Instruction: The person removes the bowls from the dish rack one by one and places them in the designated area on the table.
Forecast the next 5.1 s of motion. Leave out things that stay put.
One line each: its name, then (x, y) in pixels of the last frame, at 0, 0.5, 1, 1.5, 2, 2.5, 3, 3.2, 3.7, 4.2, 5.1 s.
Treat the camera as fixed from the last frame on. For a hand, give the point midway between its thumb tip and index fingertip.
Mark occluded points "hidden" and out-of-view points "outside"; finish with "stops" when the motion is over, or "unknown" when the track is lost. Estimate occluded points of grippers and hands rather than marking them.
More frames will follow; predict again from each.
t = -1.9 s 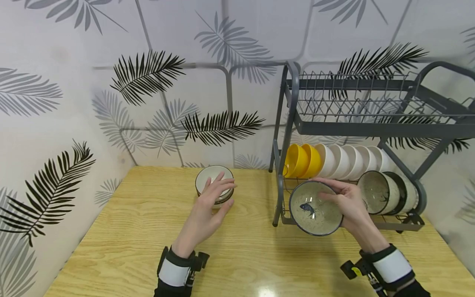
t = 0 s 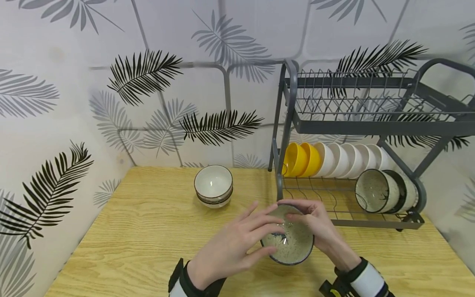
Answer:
beige bowl with blue fish design: (287, 234) (286, 235) (286, 235) (287, 235) (287, 235) (289, 232) (285, 229) (284, 225) (280, 221) (270, 220) (161, 184)
left hand: (279, 233) (279, 235) (279, 235) (280, 236) (285, 244) (281, 253) (277, 249) (277, 247) (274, 243) (266, 237) (180, 187)
right hand: (279, 204) (278, 204) (278, 205) (278, 204) (279, 204) (281, 201) (278, 196) (277, 194) (275, 190) (276, 187) (302, 183)

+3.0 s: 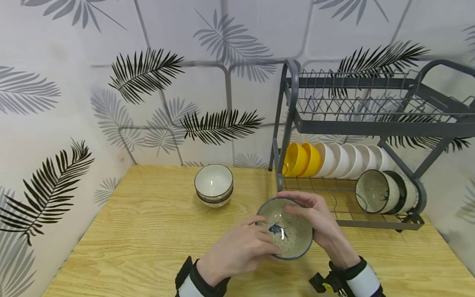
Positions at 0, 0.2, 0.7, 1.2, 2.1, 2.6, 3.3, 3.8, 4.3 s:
beige bowl with blue fish design: (285, 229) (284, 225) (280, 221) (270, 219) (162, 183) (171, 202) (171, 194) stops
left hand: (277, 249) (277, 247) (274, 243) (266, 237) (181, 186) (189, 203) stops
right hand: (278, 196) (277, 193) (275, 190) (277, 186) (303, 183) (305, 183) (307, 181) (338, 180) (358, 181)

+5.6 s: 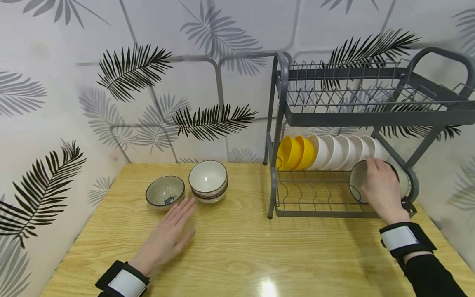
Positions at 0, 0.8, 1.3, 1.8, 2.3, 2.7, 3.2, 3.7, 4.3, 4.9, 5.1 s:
beige bowl with blue fish design: (370, 181) (369, 181) (371, 179) (366, 183) (354, 192) (345, 200) (326, 217) (304, 230) (285, 244) (279, 253) (278, 255)
left hand: (200, 212) (203, 220) (204, 220) (205, 221) (208, 221) (214, 222) (230, 227) (250, 237) (271, 257) (268, 264) (266, 269)
right hand: (358, 167) (358, 166) (363, 163) (371, 164) (355, 174) (340, 180) (316, 190) (297, 201) (276, 213) (270, 220) (269, 222)

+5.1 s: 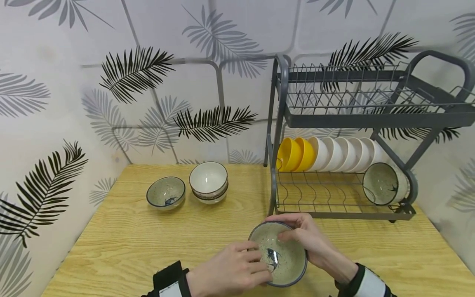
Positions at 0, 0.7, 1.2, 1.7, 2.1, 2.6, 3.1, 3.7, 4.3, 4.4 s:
beige bowl with blue fish design: (278, 254) (253, 238) (218, 204) (179, 181) (163, 177) (164, 184) (164, 189) stops
left hand: (266, 269) (247, 254) (220, 222) (190, 198) (175, 191) (177, 195) (179, 198) (181, 195) (188, 198) (188, 199)
right hand: (269, 222) (276, 213) (284, 218) (294, 219) (300, 219) (300, 220) (302, 221) (316, 212) (355, 194) (359, 192)

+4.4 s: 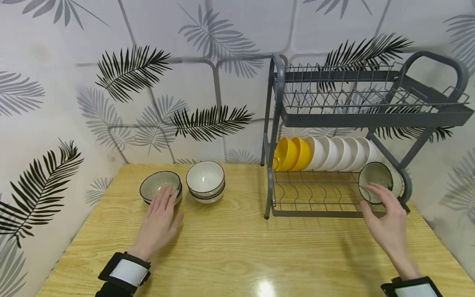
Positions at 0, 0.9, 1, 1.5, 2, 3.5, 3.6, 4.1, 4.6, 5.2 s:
left hand: (185, 198) (189, 204) (190, 204) (196, 206) (203, 212) (212, 220) (212, 220) (213, 221) stops
right hand: (355, 190) (364, 178) (365, 177) (368, 172) (370, 168) (368, 166) (367, 166) (365, 165) (368, 164) (372, 162)

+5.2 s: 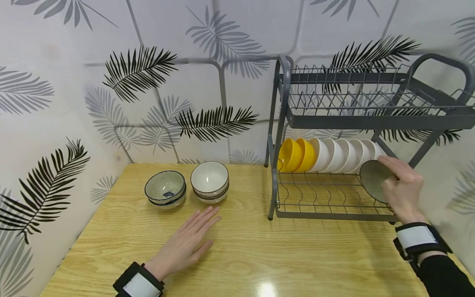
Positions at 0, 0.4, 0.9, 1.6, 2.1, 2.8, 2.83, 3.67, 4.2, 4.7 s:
beige bowl with blue fish design: (381, 181) (373, 183) (365, 185) (342, 197) (321, 212) (298, 236) (296, 237) (283, 256) (281, 263) (278, 265)
left hand: (220, 223) (220, 223) (222, 224) (233, 227) (247, 237) (268, 256) (269, 257) (277, 279) (271, 285) (266, 284)
right hand: (378, 164) (378, 166) (365, 171) (335, 179) (312, 190) (288, 209) (287, 210) (272, 227) (270, 232) (268, 229)

